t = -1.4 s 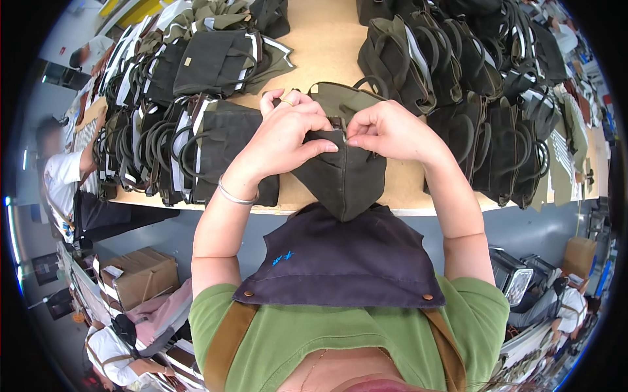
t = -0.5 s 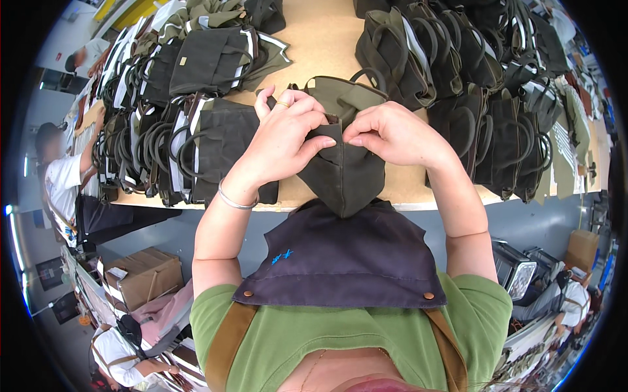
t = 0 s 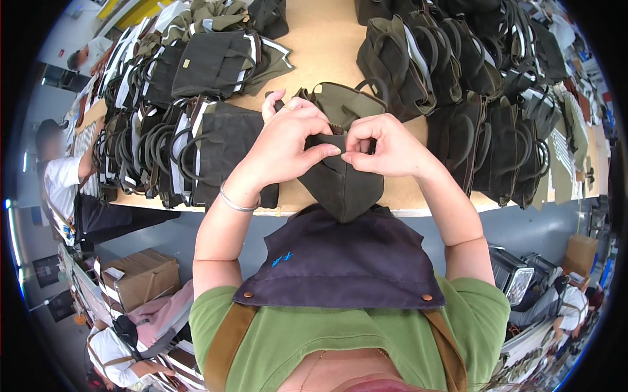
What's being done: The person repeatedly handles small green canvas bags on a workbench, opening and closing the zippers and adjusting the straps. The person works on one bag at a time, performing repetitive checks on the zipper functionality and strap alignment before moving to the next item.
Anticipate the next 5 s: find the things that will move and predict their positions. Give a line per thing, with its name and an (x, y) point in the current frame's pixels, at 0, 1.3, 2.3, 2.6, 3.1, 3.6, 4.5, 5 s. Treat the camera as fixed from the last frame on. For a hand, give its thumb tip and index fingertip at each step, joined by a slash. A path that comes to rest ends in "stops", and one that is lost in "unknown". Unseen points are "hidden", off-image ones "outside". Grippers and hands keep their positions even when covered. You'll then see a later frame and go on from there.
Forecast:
dark green canvas tote bag: (341, 157) (341, 155) (348, 157) (348, 159) (348, 161) (354, 160) (359, 164) (359, 168)
left hand: (330, 154)/(323, 141) (335, 138)/(332, 134) (337, 143)/(340, 138) (342, 144)/(342, 143) (346, 150)/(343, 150) (339, 149)/(346, 130) (349, 156)/(352, 145) (351, 159)/(350, 153)
right hand: (347, 160)/(354, 158) (350, 150)/(352, 146) (350, 161)/(356, 157) (350, 161)/(356, 158) (375, 169)/(370, 136) (377, 161)/(368, 140) (387, 144)/(379, 141) (385, 152)/(376, 149)

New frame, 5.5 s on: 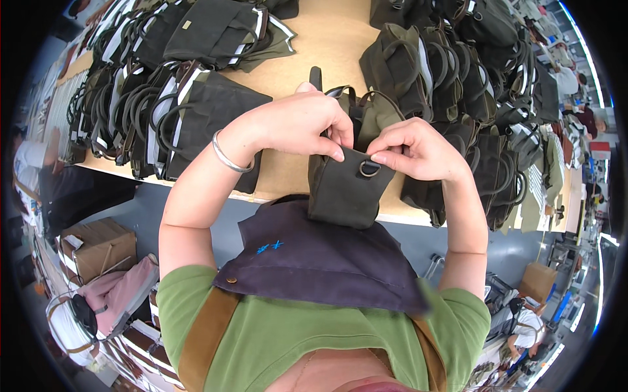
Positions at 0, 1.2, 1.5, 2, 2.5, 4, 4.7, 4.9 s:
dark green canvas tote bag: (351, 165) (334, 129) (367, 153) (416, 189) (405, 168) stops
dark green canvas tote bag: (214, 118) (214, 118) (214, 118) (214, 118) (214, 118) (302, 134) (307, 130) (301, 131)
left hand: (339, 161)/(340, 152) (341, 184)/(334, 143) (354, 198)/(359, 158) (338, 192)/(344, 186) (256, 142)/(243, 117) (249, 139)/(253, 139) (296, 160)/(299, 141) (301, 158)/(298, 148)
right hand: (378, 161)/(369, 155) (337, 145)/(349, 127) (396, 153)/(394, 151) (445, 186)/(441, 188) (440, 169)/(467, 162) (341, 141)/(338, 128) (320, 152)/(319, 136) (334, 138)/(331, 130)

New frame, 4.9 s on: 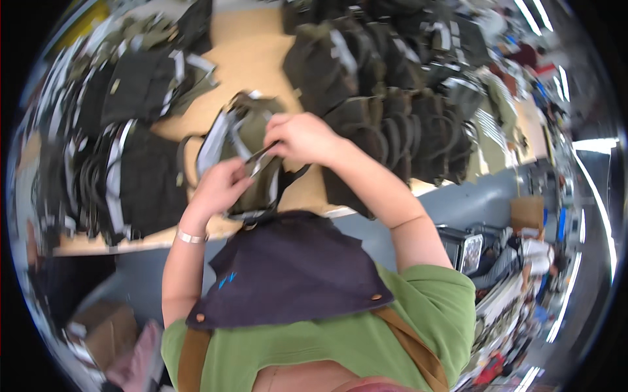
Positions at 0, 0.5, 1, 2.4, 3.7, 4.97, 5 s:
dark green canvas tote bag: (240, 157) (254, 155) (244, 162) (256, 168) stops
left hand: (250, 182)/(245, 173) (244, 177)/(235, 160) (248, 178)/(247, 170) (256, 170)/(248, 171) (257, 169)/(246, 173) stops
right hand: (273, 153)/(269, 147) (268, 160)/(267, 157) (249, 146)/(251, 148) (271, 151)/(262, 157) (273, 148)/(260, 157) (272, 167)/(265, 160) (272, 168)/(264, 161)

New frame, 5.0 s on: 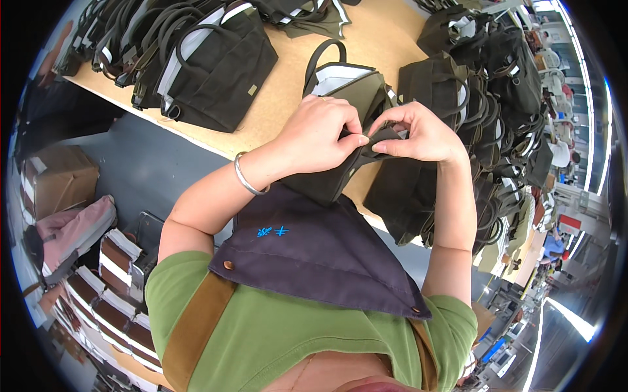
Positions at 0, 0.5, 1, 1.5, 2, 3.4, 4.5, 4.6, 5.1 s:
dark green canvas tote bag: (345, 135) (343, 135) (340, 133) (346, 127) (341, 126) (338, 127) (340, 128) (339, 128) (345, 119)
left hand: (360, 140)/(348, 136) (358, 148)/(346, 137) (358, 152)/(352, 138) (365, 133)/(360, 120) (364, 137)/(357, 131) (370, 140)/(360, 130) (357, 136)/(353, 135) (356, 138)/(353, 135) (296, 89)/(304, 90)
right hand: (376, 152)/(371, 140) (372, 146)/(370, 140) (370, 145)/(368, 138) (380, 116)/(373, 111) (369, 112)/(368, 112) (379, 116)/(377, 114) (370, 124)/(373, 116) (369, 126)/(372, 118) (384, 155)/(387, 148)

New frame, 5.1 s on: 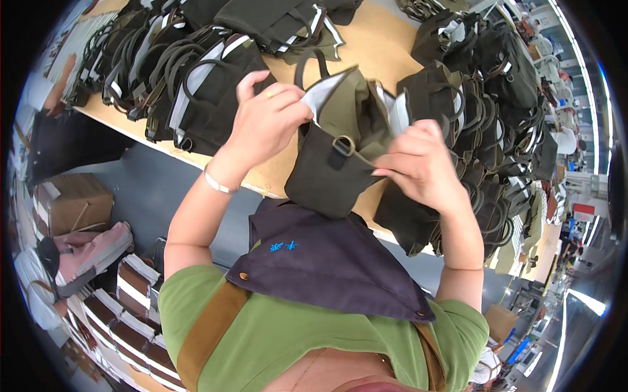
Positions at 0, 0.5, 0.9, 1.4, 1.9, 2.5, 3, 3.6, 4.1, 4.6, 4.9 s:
dark green canvas tote bag: (343, 142) (352, 132) (352, 130) (350, 137) (359, 157) stops
left hand: (296, 118)/(303, 118) (335, 151)/(331, 148) (340, 150)/(345, 135) (326, 186)/(331, 180) (345, 161)/(344, 150) (351, 157)/(349, 142) (350, 159)/(347, 143) (352, 156)/(348, 141) (362, 145)/(358, 137) (370, 141)/(359, 136) (369, 142)/(357, 136)
right hand: (383, 172)/(385, 165) (366, 166)/(366, 155) (356, 160)/(357, 153) (350, 166)/(348, 162) (372, 165)/(368, 161) (375, 161)/(371, 157) (373, 164)/(368, 161) (371, 164)/(367, 161) (379, 154)/(375, 154) stops

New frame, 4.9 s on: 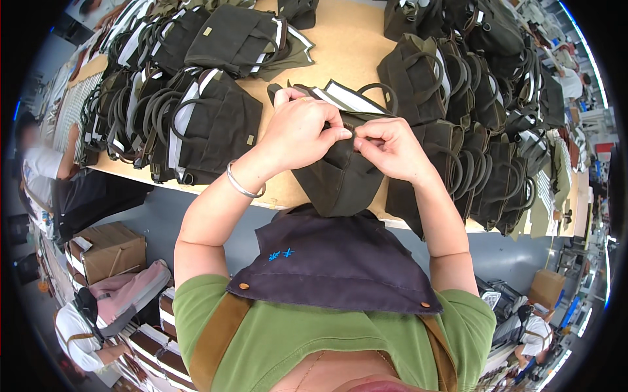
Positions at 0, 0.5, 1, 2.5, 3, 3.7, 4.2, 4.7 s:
left hand: (344, 136)/(331, 133) (340, 133)/(335, 127) (332, 138)/(333, 134) (358, 156)/(357, 149) (359, 140)/(353, 135) (358, 138)/(349, 132) (344, 138)/(343, 134) (343, 144)/(344, 140)
right hand: (356, 142)/(354, 143) (353, 146)/(352, 148) (342, 162)/(347, 156) (370, 132)/(366, 141) (368, 146)/(366, 146) (368, 147)/(367, 143) (351, 160)/(359, 156) (362, 170)/(369, 147)

